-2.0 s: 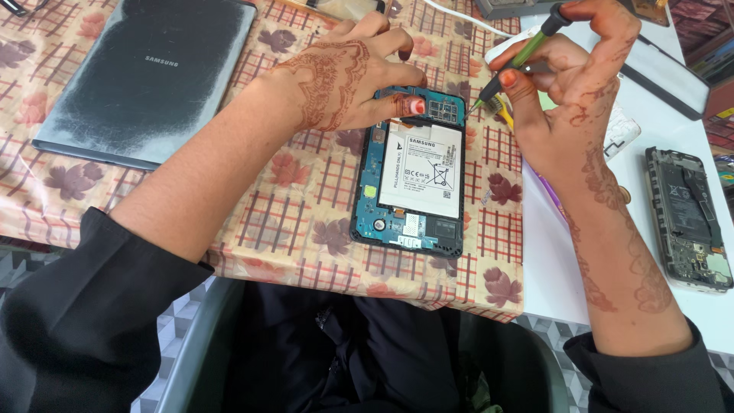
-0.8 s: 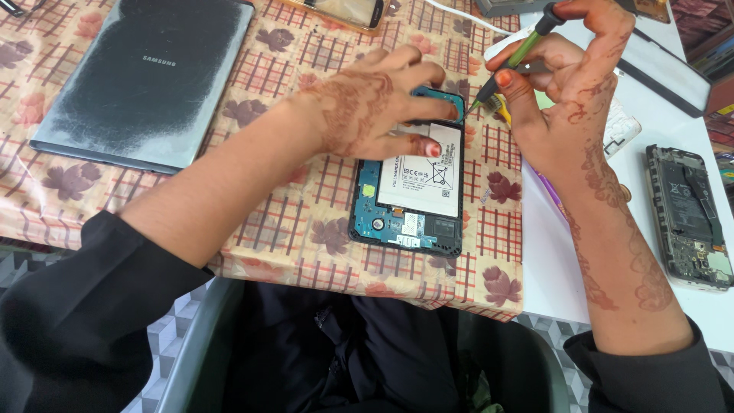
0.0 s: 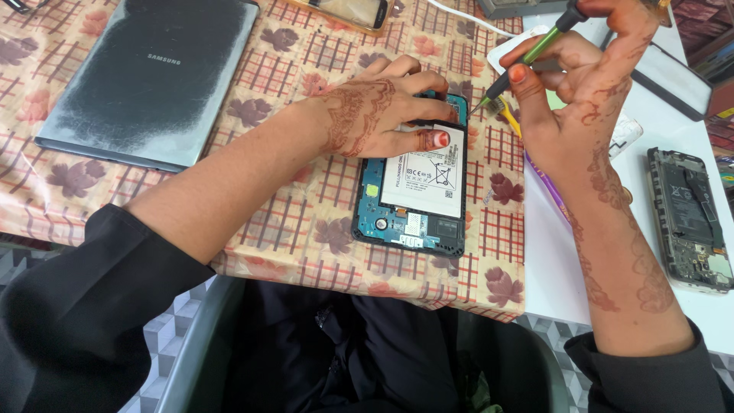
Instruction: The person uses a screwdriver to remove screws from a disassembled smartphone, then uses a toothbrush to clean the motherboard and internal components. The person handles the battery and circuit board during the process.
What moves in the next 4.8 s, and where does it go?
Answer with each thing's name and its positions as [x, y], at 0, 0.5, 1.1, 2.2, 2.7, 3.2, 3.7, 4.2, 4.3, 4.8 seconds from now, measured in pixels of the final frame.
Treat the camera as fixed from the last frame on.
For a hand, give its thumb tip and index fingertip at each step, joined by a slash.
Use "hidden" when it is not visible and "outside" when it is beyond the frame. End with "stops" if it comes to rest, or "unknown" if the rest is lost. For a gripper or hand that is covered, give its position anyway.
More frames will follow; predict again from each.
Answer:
left hand: [441, 145]/[452, 123] [438, 147]/[451, 123] [440, 148]/[452, 122] [431, 153]/[454, 124] [428, 152]/[453, 123] [435, 146]/[450, 120] [437, 147]/[448, 120] [438, 149]/[452, 120] [437, 149]/[453, 121] [427, 152]/[454, 122]
right hand: [522, 66]/[587, 27] [518, 69]/[575, 28] [512, 69]/[576, 27] [516, 70]/[573, 28] [512, 70]/[574, 27] [512, 65]/[576, 26] [509, 70]/[567, 30] [515, 71]/[571, 27] stops

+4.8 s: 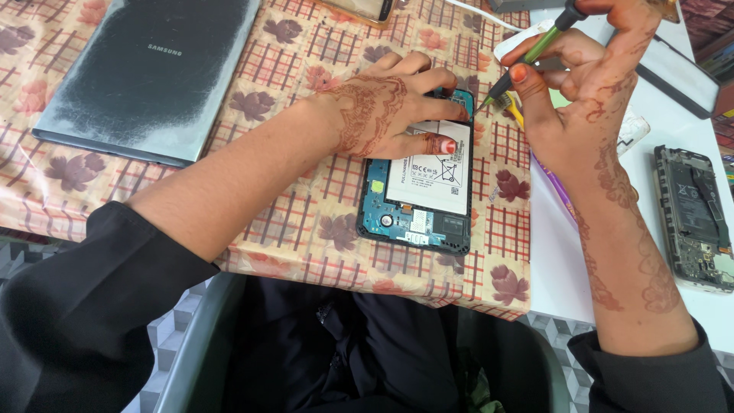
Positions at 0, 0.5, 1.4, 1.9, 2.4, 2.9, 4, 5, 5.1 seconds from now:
green and black screwdriver: [528, 57] [530, 58] [537, 55] [537, 54] [537, 53] [536, 54] [527, 60] [529, 71] [524, 76]
left hand: [433, 150]/[461, 120] [444, 145]/[460, 123] [431, 143]/[448, 105] [429, 142]/[447, 105] [428, 142]/[447, 105] [434, 144]/[448, 105] [434, 145]/[448, 105] [408, 175]/[439, 60] [395, 160]/[434, 38]
right hand: [526, 66]/[588, 22] [527, 63]/[594, 21] [531, 67]/[631, 7] [527, 65]/[628, 8] [530, 67]/[620, 8] [529, 65]/[624, 10] [520, 69]/[587, 26] [551, 61]/[561, 22] [543, 60]/[537, 35]

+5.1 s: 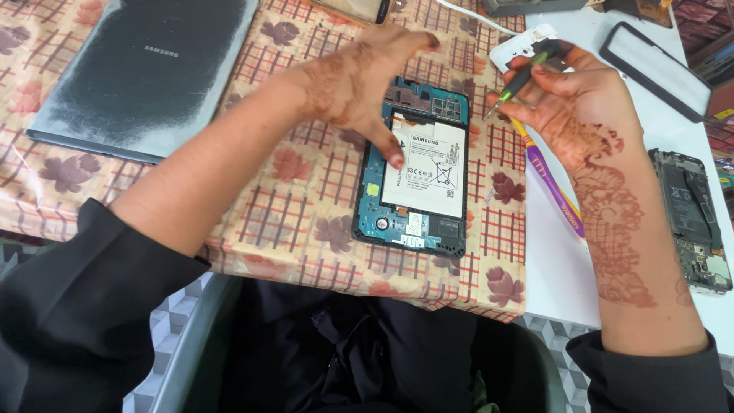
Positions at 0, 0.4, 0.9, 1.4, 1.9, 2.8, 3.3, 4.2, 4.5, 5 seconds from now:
opened Samsung phone with white battery and blue circuit board: [414, 168] [414, 168] [415, 164] [418, 161] [418, 151] [417, 147] [416, 149] [364, 97] [358, 81] [356, 77]
green and black screwdriver: [521, 78] [495, 94] [501, 93] [503, 88] [508, 79] [521, 110] [523, 102] [510, 68] [508, 80] [512, 105]
left hand: [392, 161]/[430, 40] [348, 143]/[418, 41] [360, 139]/[413, 23] [360, 143]/[419, 18] [367, 129]/[408, 34] [390, 69]/[396, 50] [390, 69]/[400, 50] [371, 19]/[376, 13] [362, 13]/[365, 5] [369, 22]/[373, 12]
right hand: [539, 62]/[534, 37] [515, 73]/[501, 57] [523, 79]/[504, 63] [522, 74]/[517, 58] [527, 69]/[524, 58] [534, 72]/[529, 64] [550, 66]/[547, 57] [529, 63]/[587, 8] [511, 82]/[567, 10] [524, 86]/[551, 39]

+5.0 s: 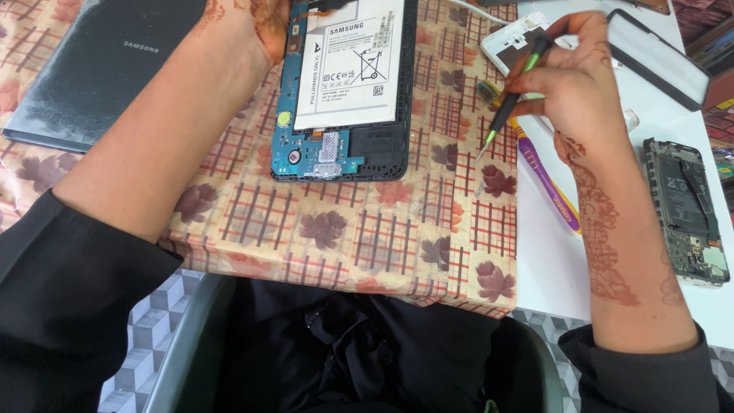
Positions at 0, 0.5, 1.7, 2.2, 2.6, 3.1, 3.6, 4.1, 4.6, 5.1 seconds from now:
opened Samsung phone with white battery and blue circuit board: [347, 69] [344, 66] [338, 165] [351, 164] [365, 167] [383, 180] [392, 162] [393, 159] [421, 114] [428, 112]
green and black screwdriver: [512, 98] [472, 82] [474, 105] [500, 89] [535, 61] [528, 64] [524, 66] [526, 59] [595, 17] [595, 19]
left hand: [361, 11]/[365, 1] [358, 10]/outside [383, 47]/[392, 39] [381, 46]/[388, 39] [382, 60]/[390, 50] [402, 71]/[404, 61] [406, 78]/[404, 44] [404, 76]/[401, 41] [424, 14]/outside [433, 4]/outside
right hand: [523, 78]/[552, 28] [484, 76]/[519, 38] [477, 92]/[506, 49] [513, 68]/[543, 33] [566, 38]/[592, 17] [556, 42]/[583, 22] [544, 37]/[588, 12] [542, 35]/outside [636, 3]/[644, 2] [624, 18]/outside

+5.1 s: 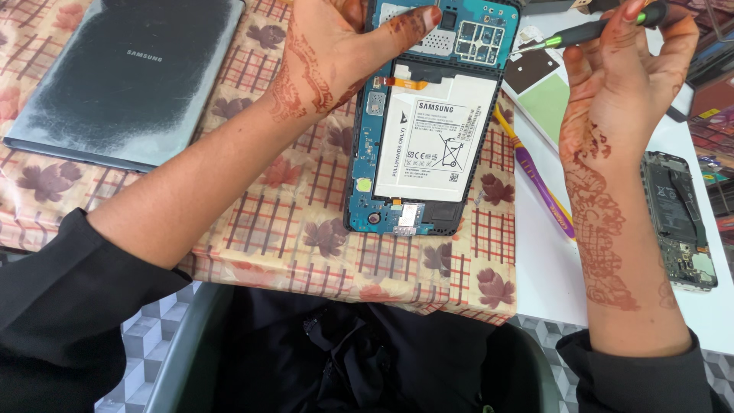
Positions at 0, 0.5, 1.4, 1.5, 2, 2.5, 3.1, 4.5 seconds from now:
left hand: [430, 17]/[413, 12] [427, 22]/[393, 35] [424, 23]/[386, 43] [423, 22]/[377, 44] [422, 25]/[403, 26] outside/[381, 17] [386, 19]/[386, 27] outside
right hand: [616, 31]/[657, 11] [618, 28]/[658, 27] [606, 29]/[650, 41] [607, 32]/[652, 40] [617, 36]/[672, 33] [615, 30]/[668, 26] [608, 26]/[653, 31] [446, 109]/[447, 80]

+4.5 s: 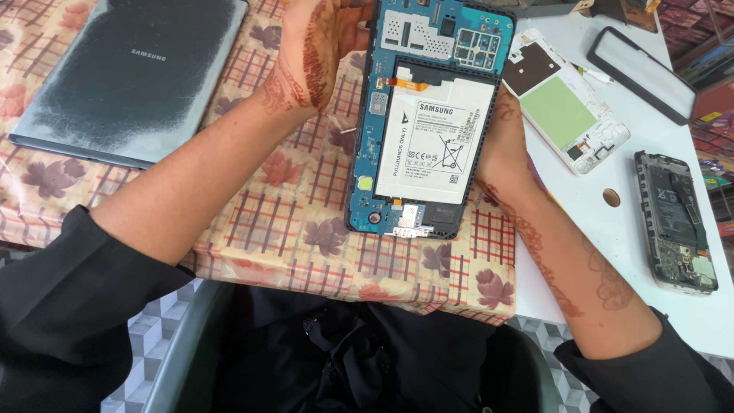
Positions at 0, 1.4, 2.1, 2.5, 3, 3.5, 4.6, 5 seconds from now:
opened Samsung phone with white battery and blue circuit board: [425, 122] [460, 160] [448, 168] [448, 168] [448, 168] [448, 168] [445, 170] [424, 152]
green and black screwdriver: hidden [521, 61] [502, 71] [554, 75] [556, 89] [554, 89] [484, 158] [473, 141]
left hand: outside [408, 76]/[402, 6] [306, 99]/[302, 60] [380, 139]/[376, 121] [406, 267]/[433, 252] [408, 261]/[423, 262] [363, 100]/[363, 82] [345, 102]/[347, 84]
right hand: [448, 111]/[449, 82] [559, 40]/[568, 49] [525, 46]/[543, 43] [614, 35]/[573, 50] [605, 32]/[563, 59] [602, 27]/[559, 59] [472, 242]/[455, 183] [440, 212]/[441, 163]

